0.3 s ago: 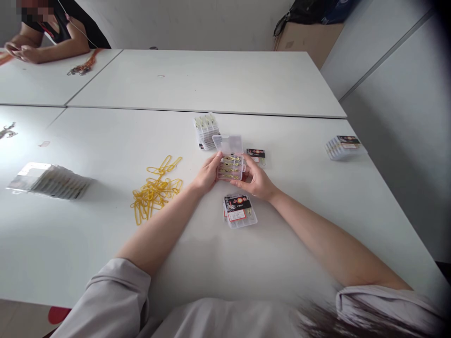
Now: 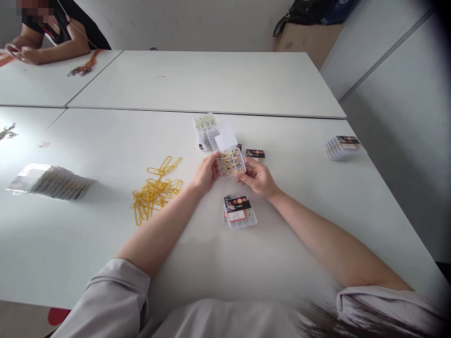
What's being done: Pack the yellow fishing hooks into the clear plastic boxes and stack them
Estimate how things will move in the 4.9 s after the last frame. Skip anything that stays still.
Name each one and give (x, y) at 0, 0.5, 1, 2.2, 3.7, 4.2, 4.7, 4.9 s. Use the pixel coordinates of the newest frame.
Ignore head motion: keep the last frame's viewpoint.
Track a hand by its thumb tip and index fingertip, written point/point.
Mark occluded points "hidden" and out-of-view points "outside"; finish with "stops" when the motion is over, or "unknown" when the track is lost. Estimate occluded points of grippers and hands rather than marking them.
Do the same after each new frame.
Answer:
clear plastic box of fishing hooks: (230, 161) (240, 160) (240, 159) (238, 160) (237, 163) (238, 165) (238, 160) (238, 160)
left hand: (221, 150)/(228, 155) (232, 166)/(235, 167) (232, 165)/(234, 166) (232, 163)/(232, 161) (235, 169)/(236, 170) (232, 164)/(239, 168) (233, 158)/(233, 162) (234, 159)/(233, 161)
right hand: (235, 174)/(233, 164) (258, 153)/(249, 165) (256, 153)/(246, 151) (253, 154)/(244, 162) (245, 158)/(242, 161) (243, 159)/(241, 167) (247, 159)/(251, 159) (244, 161)/(252, 163)

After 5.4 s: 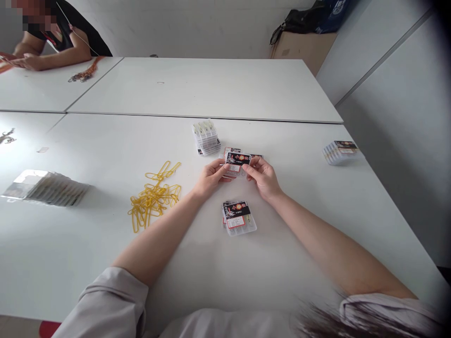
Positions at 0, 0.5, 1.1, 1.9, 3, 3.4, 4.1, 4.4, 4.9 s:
clear plastic box of fishing hooks: (237, 165) (237, 165) (236, 165) (233, 161) (234, 165) (239, 171) (237, 171) (236, 170) (236, 194)
left hand: (233, 165)/(233, 165) (232, 164)/(233, 165) (232, 164)/(231, 167) (231, 166)/(230, 161) (233, 172)/(230, 160) (238, 176)/(243, 166) (229, 167)/(231, 172) (228, 166)/(232, 173) (233, 168)/(238, 173)
right hand: (243, 165)/(251, 167) (242, 166)/(249, 169) (241, 166)/(247, 172) (233, 178)/(242, 148) (232, 179)/(241, 152) (231, 184)/(240, 158) (231, 184)/(242, 154) (233, 185)/(243, 154) (231, 217)/(218, 180)

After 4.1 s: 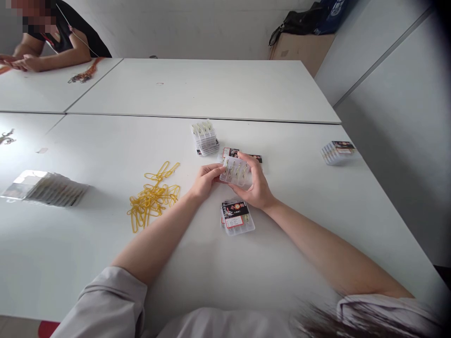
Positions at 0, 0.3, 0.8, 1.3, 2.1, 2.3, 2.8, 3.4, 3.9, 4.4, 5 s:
clear plastic box of fishing hooks: (235, 172) (234, 170) (234, 194) (231, 211) hidden hidden hidden hidden hidden hidden hidden
stack of labelled clear hook boxes: (237, 217) (237, 217) (237, 217) (232, 219) (236, 176) (236, 177) (239, 181) (236, 183) (238, 176) (240, 171) (229, 165)
left hand: (228, 168)/(230, 173) (227, 166)/(230, 173) (232, 168)/(237, 174) (231, 167)/(238, 172) (238, 190)/(237, 169) (236, 191)/(239, 171) (236, 171)/(237, 177) (229, 171)/(232, 175) (229, 167)/(236, 166) (229, 168)/(234, 162) (225, 163)/(229, 159)
right hand: (230, 184)/(240, 155) (231, 185)/(242, 154) (230, 217)/(216, 180) (238, 228)/(220, 196) (246, 166)/(239, 155) (243, 170)/(236, 166) (251, 171)/(240, 162) (242, 178)/(234, 169) (237, 180)/(245, 162) (241, 172)/(253, 177) (261, 163)/(262, 172)

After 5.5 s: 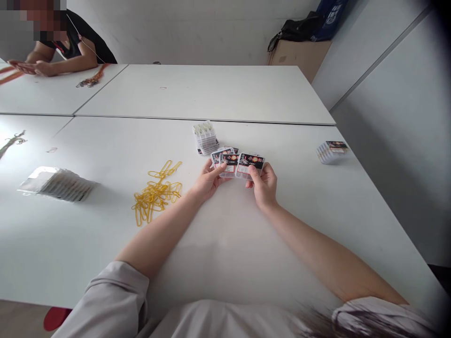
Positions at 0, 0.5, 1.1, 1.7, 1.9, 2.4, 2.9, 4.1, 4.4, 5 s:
stack of labelled clear hook boxes: (237, 165) (236, 170) (238, 167) (237, 169) (237, 169) (238, 166) (239, 167) (239, 167) (237, 169) (234, 177)
left hand: (227, 164)/(225, 157) (227, 163)/(229, 158) (224, 161)/(226, 158) (226, 161)/(228, 160) (220, 157)/(226, 159) (219, 157)/(224, 158) (226, 162)/(227, 160) (218, 158)/(225, 160) (237, 175)/(232, 161) (221, 161)/(227, 170)
right hand: (250, 165)/(254, 171) (242, 169)/(240, 167) (252, 167)/(250, 169) (247, 168)/(245, 165) (246, 168)/(242, 168) (252, 167)/(248, 162) (252, 167)/(248, 161) (254, 166)/(247, 160) (244, 172)/(242, 162) (228, 188)/(234, 168)

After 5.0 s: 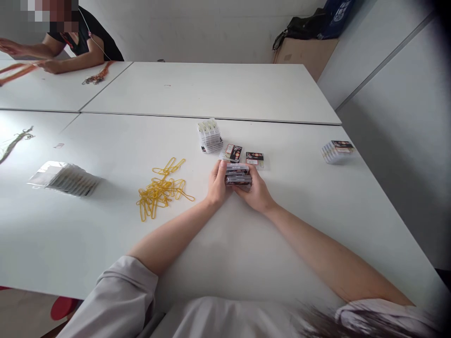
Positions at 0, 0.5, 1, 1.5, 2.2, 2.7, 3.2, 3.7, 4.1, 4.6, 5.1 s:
stack of labelled clear hook boxes: (238, 175) (236, 175) (240, 178) (240, 178) (241, 177) (246, 168) (242, 167) (238, 166) (242, 167) (241, 168) (239, 171)
yellow rubber band: hidden hidden hidden hidden hidden hidden hidden hidden (162, 185) (158, 173) (221, 143)
left hand: (225, 158)/(231, 168) (219, 162)/(232, 163) (235, 165)/(241, 160) (234, 168)/(243, 162) (235, 166)/(241, 162) (249, 180)/(242, 166) unknown
right hand: (232, 185)/(238, 166) (239, 173)/(236, 162) (248, 165)/(238, 170) (247, 167)/(239, 170) (239, 189)/(247, 157) (251, 175)/(260, 147) (206, 184)/(197, 182) (163, 184)/(160, 187) (162, 186)/(162, 186) (155, 178)/(164, 176) (216, 146)/(220, 135)

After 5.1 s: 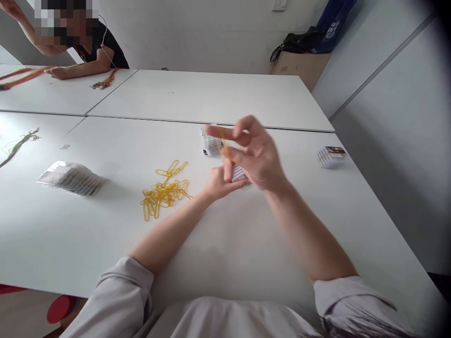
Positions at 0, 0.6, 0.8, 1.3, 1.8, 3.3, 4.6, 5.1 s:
stack of labelled clear hook boxes: (240, 173) (243, 172) (241, 167) (216, 147) (208, 147) (243, 178) (240, 169) (244, 181)
yellow rubber band: (225, 146) (241, 171) (239, 166) (216, 146) (209, 148) (242, 175) (246, 172) (242, 179)
left hand: (249, 180)/(240, 166) (246, 184)/(244, 162) (244, 178)/(237, 157) (210, 145)/(215, 145) (201, 144)/(209, 142) (246, 183)/(243, 170) (236, 165)/(247, 169) (233, 158)/(252, 165)
right hand: (221, 148)/(224, 139) (240, 186)/(237, 163) (243, 188)/(241, 157) (302, 155)/(294, 174) (267, 153)/(243, 137) (250, 184)/(245, 163) (252, 175)/(251, 176) (241, 194)/(237, 161)

